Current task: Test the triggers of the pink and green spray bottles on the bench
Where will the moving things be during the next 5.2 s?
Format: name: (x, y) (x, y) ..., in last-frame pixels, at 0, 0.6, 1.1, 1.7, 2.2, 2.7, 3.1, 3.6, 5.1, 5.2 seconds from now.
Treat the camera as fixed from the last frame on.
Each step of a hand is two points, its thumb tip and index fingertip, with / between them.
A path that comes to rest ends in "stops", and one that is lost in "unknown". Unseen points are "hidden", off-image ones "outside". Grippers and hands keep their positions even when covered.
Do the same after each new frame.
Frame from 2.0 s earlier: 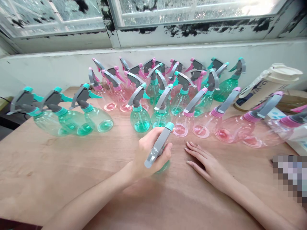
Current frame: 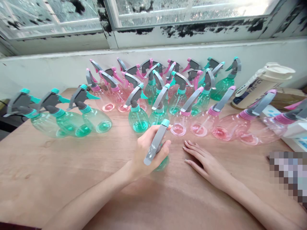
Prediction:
green spray bottle: (159, 150) (159, 150) (158, 150) (158, 150) (158, 153) (155, 158) (111, 144) (112, 121) (113, 114) (113, 114)
green spray bottle: (137, 112) (137, 112) (137, 112) (137, 112) (137, 112) (137, 112) (137, 112) (137, 112) (133, 126) (130, 134)
left hand: (168, 142)/(170, 131) (166, 141)/(170, 131) (167, 141)/(170, 130) (169, 140)/(167, 144) (165, 152)/(166, 137) (158, 156)/(160, 148) (113, 140)/(107, 139) (113, 112)/(108, 110) (137, 128)/(128, 123) (136, 140)/(125, 133)

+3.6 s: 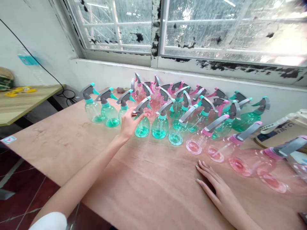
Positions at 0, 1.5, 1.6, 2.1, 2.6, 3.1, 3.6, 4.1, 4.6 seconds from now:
green spray bottle: (161, 121) (156, 129) (153, 135) (175, 162) (177, 162) (177, 153) stops
left hand: (147, 113)/(141, 110) (161, 131)/(153, 125) (159, 141)/(150, 132) (186, 179)/(172, 146) (190, 162)/(201, 147) (189, 150)/(196, 145) (191, 151)/(195, 139) (191, 156)/(195, 140) (193, 161)/(196, 140)

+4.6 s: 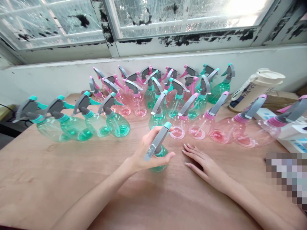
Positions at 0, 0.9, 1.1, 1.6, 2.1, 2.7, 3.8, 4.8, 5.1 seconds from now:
left hand: (172, 154)/(171, 132) (167, 148)/(169, 131) (167, 149)/(169, 130) (166, 149)/(169, 131) (168, 148)/(171, 134) (166, 148)/(168, 129) stops

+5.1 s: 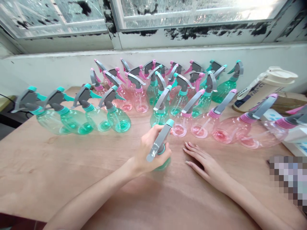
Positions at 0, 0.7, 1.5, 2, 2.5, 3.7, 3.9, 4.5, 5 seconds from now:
green spray bottle: (161, 149) (161, 149) (138, 118) (138, 115) stops
green spray bottle: (160, 112) (160, 112) (160, 112) (160, 112) (160, 112) (148, 156) (149, 160) (151, 152) (153, 150)
left hand: (166, 144)/(171, 134) (166, 144)/(166, 134) (142, 109)/(142, 111) (141, 104)/(141, 102) (140, 141)/(136, 128) (159, 173)/(144, 146) (161, 165)/(146, 128) (157, 149)/(162, 132) (161, 139)/(160, 140)

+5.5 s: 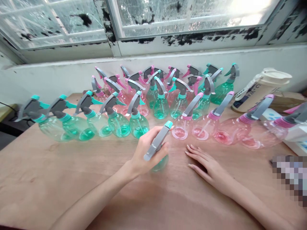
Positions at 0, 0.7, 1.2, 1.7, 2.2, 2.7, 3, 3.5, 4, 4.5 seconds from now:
left hand: (168, 143)/(172, 131) (168, 144)/(175, 133) (169, 149)/(176, 139) (165, 151)/(173, 147) (167, 151)/(174, 141) (167, 150)/(173, 141) (168, 152)/(177, 140) (168, 152)/(175, 144) stops
right hand: (192, 166)/(185, 153) (199, 163)/(187, 152) (198, 163)/(187, 151) (198, 162)/(185, 158) (193, 165)/(185, 153) (193, 165)/(185, 152) (192, 167)/(185, 153) stops

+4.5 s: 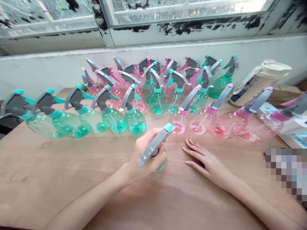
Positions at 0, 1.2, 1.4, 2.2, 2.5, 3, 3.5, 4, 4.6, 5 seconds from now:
left hand: (164, 148)/(170, 139) (162, 146)/(170, 132) (162, 146)/(170, 131) (163, 146)/(168, 138) (161, 146)/(166, 144) (162, 146)/(169, 136) (162, 145)/(168, 138) (162, 146)/(167, 135) (165, 144)/(167, 131) (170, 144)/(161, 130)

